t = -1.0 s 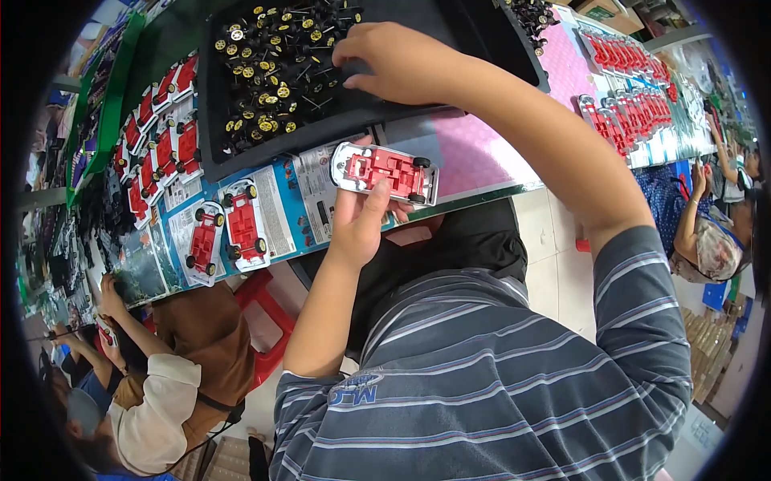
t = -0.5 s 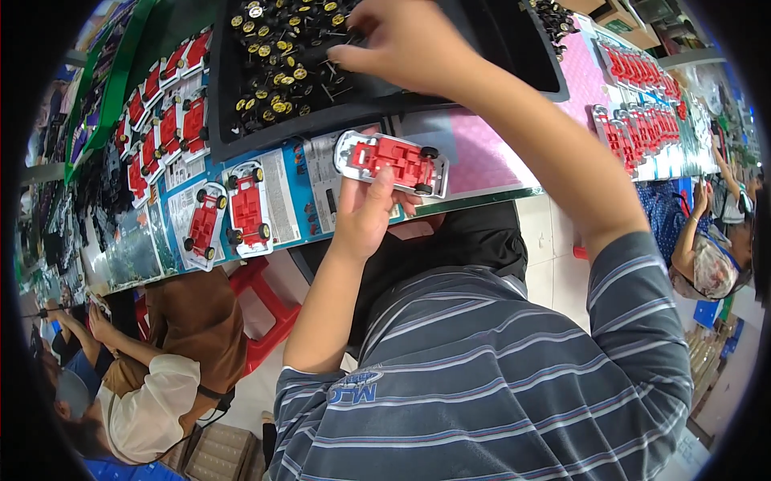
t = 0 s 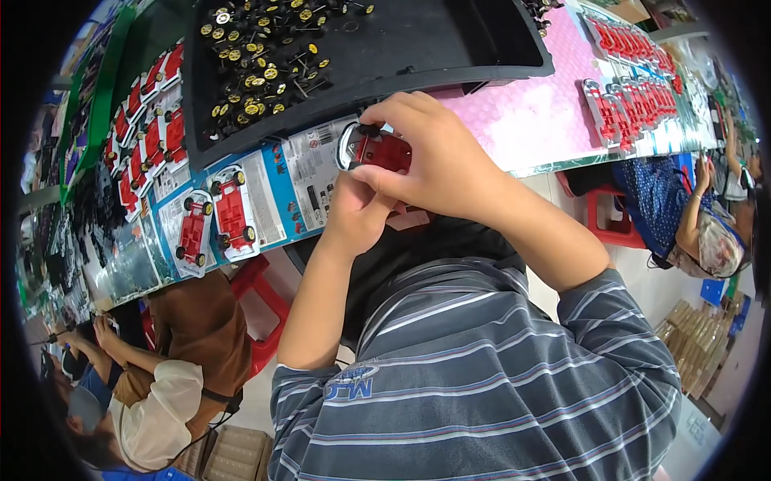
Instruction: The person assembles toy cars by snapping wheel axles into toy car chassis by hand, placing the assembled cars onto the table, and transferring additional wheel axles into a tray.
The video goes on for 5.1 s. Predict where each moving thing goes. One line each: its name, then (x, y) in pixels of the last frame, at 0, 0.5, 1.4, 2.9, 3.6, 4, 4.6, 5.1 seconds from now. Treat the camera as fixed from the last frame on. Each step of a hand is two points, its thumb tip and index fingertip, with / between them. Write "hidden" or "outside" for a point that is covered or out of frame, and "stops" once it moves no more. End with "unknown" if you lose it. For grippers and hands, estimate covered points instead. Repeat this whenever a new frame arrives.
red and white toy car chassis: (383, 152) (257, 234) hidden hidden hidden hidden hidden hidden
red and white toy car chassis: (599, 113) (599, 113) (599, 113) (366, 170) stops
axle with black and yellow wheels: (364, 147) (216, 213) hidden hidden hidden hidden hidden hidden
axle with black and yellow wheels: hidden hidden hidden (416, 167) (398, 174) (399, 178) (401, 179) (408, 177)
left hand: (402, 182)/(409, 170) (220, 241)/(227, 215) (147, 250)/(136, 242) (383, 198)/(364, 138) (374, 197)/(354, 144) (377, 202)/(352, 144) stops
right hand: (374, 171)/(373, 122) (467, 144)/(469, 131) (617, 136)/(620, 140) (419, 201)/(428, 159) (408, 208)/(402, 161) (406, 211)/(399, 156) (411, 206)/(400, 155) (415, 206)/(412, 154)

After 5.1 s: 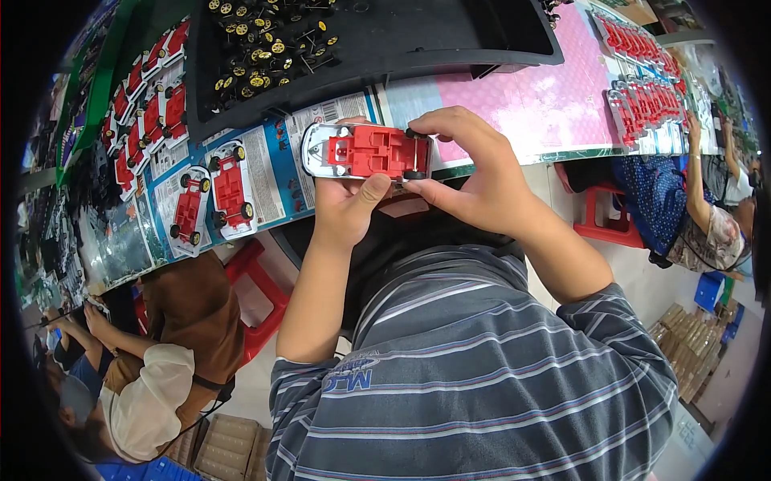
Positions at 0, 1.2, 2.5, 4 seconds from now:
axle with black and yellow wheels: (416, 154) (421, 145) (460, 137) hidden
left hand: (384, 181)/(362, 122) (371, 162)/(357, 124) (385, 159)/(377, 127) (382, 150)/(377, 130)
right hand: (421, 184)/(421, 130) (424, 173)/(426, 118) (461, 155)/(444, 130) (408, 163)/(409, 152)

